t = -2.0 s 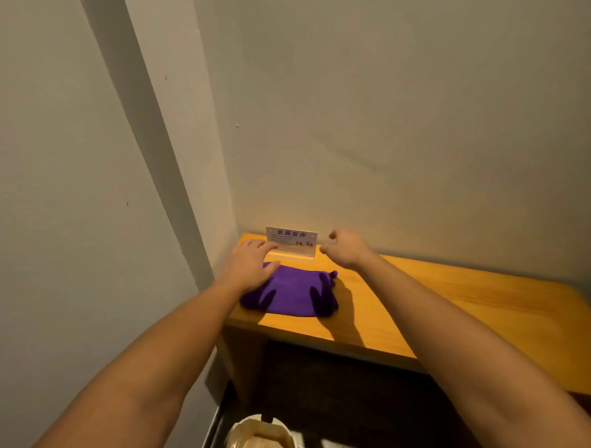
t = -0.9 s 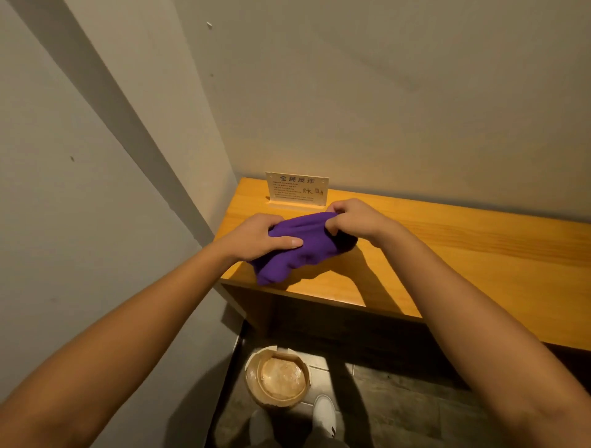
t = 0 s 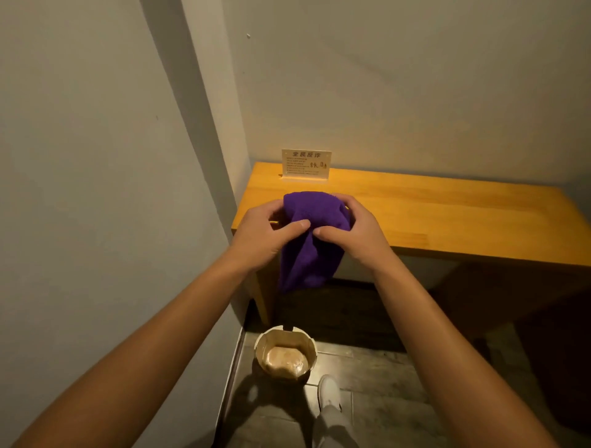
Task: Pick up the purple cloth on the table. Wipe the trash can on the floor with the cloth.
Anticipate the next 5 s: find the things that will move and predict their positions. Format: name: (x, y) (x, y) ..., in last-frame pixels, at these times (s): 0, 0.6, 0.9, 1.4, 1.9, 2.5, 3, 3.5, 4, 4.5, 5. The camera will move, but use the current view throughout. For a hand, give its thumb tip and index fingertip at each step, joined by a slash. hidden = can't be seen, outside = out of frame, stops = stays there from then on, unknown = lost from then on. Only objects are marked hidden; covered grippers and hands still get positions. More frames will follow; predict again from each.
purple cloth: (312, 238) (324, 328) (361, 361) (332, 425) (313, 433) (317, 385) (313, 377) (334, 378) (333, 375) (308, 362) (305, 360)
beige trash can: (285, 354) (285, 354) (285, 354) (285, 354) (285, 354) (285, 354) (285, 354) (286, 359) (299, 373) (295, 371) (293, 370)
left hand: (308, 222)/(303, 206) (325, 288)/(313, 290) (342, 330)/(333, 322) (314, 396)/(316, 381) (313, 423)/(307, 401) (317, 380)/(309, 350) (313, 361)/(314, 355) (304, 380)/(310, 362) (297, 359)/(301, 347) (290, 354)/(293, 342) (287, 355)/(287, 344)
right hand: (313, 230)/(323, 196) (325, 309)/(334, 270) (368, 339)/(353, 317) (338, 380)/(322, 375) (340, 399)/(364, 382) (313, 380)/(331, 357) (309, 373)/(316, 357) (337, 371)/(344, 361) (334, 368)/(341, 357) (310, 354)/(311, 342) (307, 354)/(308, 345)

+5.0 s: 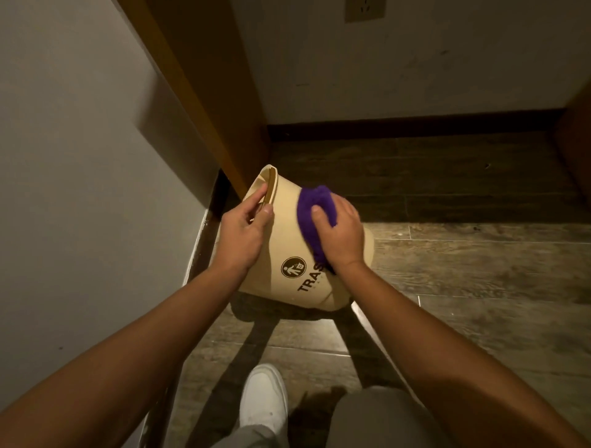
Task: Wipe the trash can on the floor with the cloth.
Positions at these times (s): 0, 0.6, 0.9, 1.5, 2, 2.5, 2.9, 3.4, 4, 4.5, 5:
purple cloth: (315, 220) (321, 198) (311, 211) (335, 248) (315, 236) (325, 243) (328, 216) (323, 229) (361, 245) (313, 212) (345, 229)
beige trash can: (292, 248) (299, 252) (302, 251) (288, 237) (353, 280) (368, 292) (322, 263) (307, 254) (306, 246) (299, 242) (297, 240)
left hand: (267, 205)/(264, 182) (289, 209)/(289, 183) (282, 207)/(281, 182) (307, 191)/(297, 163) (288, 258)/(275, 233) (326, 314)/(326, 301) (302, 230)/(297, 207) (283, 219)/(283, 200) (278, 220)/(276, 202) (282, 220)/(286, 200) (287, 224)/(286, 202)
right hand: (318, 204)/(321, 197) (318, 184)/(316, 176) (285, 232)/(298, 200) (333, 242)/(338, 225) (308, 233)/(311, 215) (336, 227)/(331, 215) (340, 198)/(333, 183) (308, 270)/(310, 236) (352, 254)/(364, 233) (302, 231)/(308, 201) (339, 226)/(352, 212)

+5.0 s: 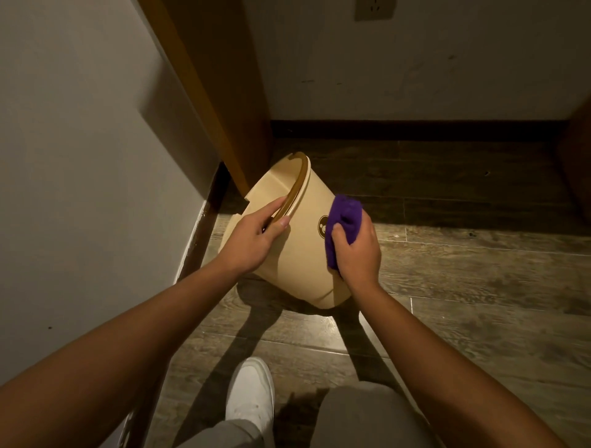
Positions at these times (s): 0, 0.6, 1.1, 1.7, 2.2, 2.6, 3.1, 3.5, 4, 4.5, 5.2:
purple cloth: (343, 225) (351, 243) (341, 245) (360, 237) (307, 195) (334, 225) (342, 229) (323, 200) (312, 190) (359, 230) (321, 210)
beige trash can: (294, 233) (298, 233) (292, 252) (293, 250) (293, 263) (297, 259) (297, 256) (286, 234) (287, 230) (286, 226) (286, 225)
left hand: (285, 216)/(285, 195) (311, 203)/(308, 193) (317, 212)/(320, 219) (279, 224)/(282, 223) (282, 198)/(285, 211) (275, 197)/(282, 206) (283, 201)/(284, 203) (284, 222)/(292, 195) (285, 195)/(299, 187) (283, 186)/(287, 176) (266, 172)/(277, 177)
right hand: (337, 222)/(351, 209) (343, 246)/(360, 228) (312, 237)/(308, 190) (329, 214)/(323, 197) (292, 200)/(288, 184) (330, 231)/(328, 216) (335, 241)/(335, 224) (310, 205)/(336, 179) (293, 204)/(302, 182) (346, 239)/(355, 220) (292, 243)/(303, 208)

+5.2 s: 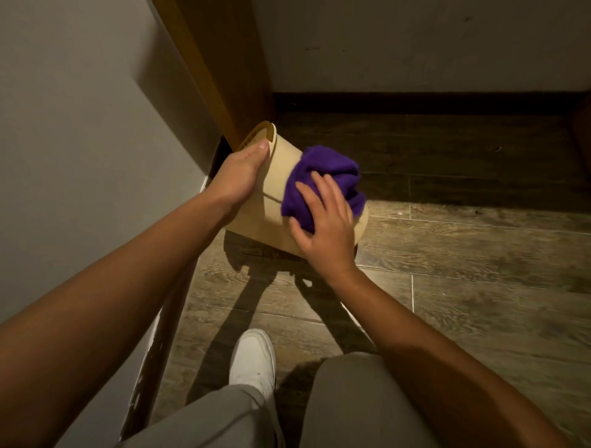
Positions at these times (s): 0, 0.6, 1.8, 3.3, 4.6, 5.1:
purple cloth: (322, 183) (350, 196) (302, 163) (317, 211) (325, 213) (313, 192)
beige trash can: (286, 199) (293, 194) (269, 188) (279, 211) (274, 208) (280, 218)
left hand: (266, 142)/(277, 148) (275, 127)/(277, 142) (265, 156)/(277, 175) (252, 158)/(270, 171) (256, 200)/(260, 198) (244, 177)/(252, 180)
right hand: (292, 216)/(303, 181) (340, 209)/(351, 178) (292, 141)/(304, 124) (296, 248)/(295, 219) (296, 175)/(296, 163) (295, 210)/(300, 185)

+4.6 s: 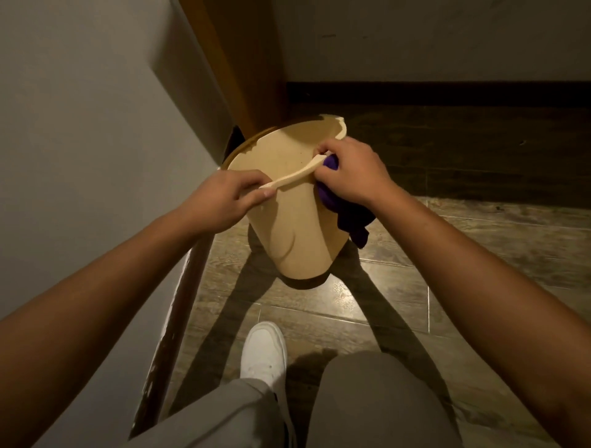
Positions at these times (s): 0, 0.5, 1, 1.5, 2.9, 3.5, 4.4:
purple cloth: (344, 205) (332, 182) (368, 232) (317, 174) (328, 253) (347, 194) (357, 223)
beige trash can: (291, 199) (296, 210) (301, 208) (305, 211) (318, 180) (299, 169) (289, 176)
left hand: (273, 190)/(277, 188) (261, 166)/(269, 170) (269, 159)/(276, 165) (274, 156)/(286, 161) (313, 129)/(307, 137) (216, 141)/(203, 153) (195, 160)/(197, 176)
right hand: (314, 165)/(314, 152) (312, 201)/(318, 176) (354, 246)/(363, 223) (294, 209)/(291, 183) (269, 191)/(301, 217) (326, 132)/(330, 147) (335, 168)/(336, 191)

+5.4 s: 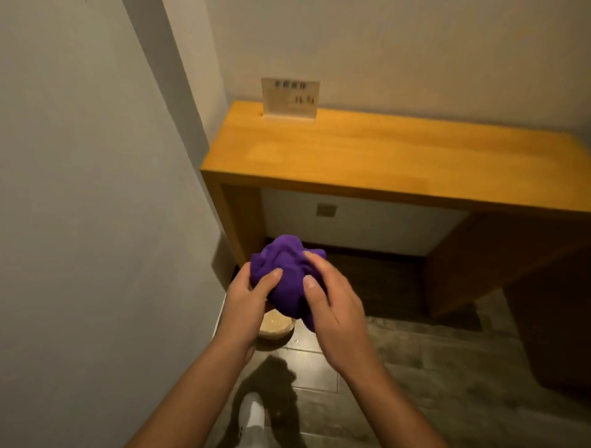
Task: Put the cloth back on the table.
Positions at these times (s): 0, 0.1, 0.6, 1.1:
purple cloth: (287, 274) (291, 254) (275, 150) (277, 132)
left hand: (283, 268)/(280, 253) (272, 241)/(269, 224) (247, 130)/(256, 128) (254, 113)/(253, 103)
right hand: (309, 277)/(305, 252) (333, 244)/(342, 231) (293, 144)/(302, 148) (297, 128)/(305, 125)

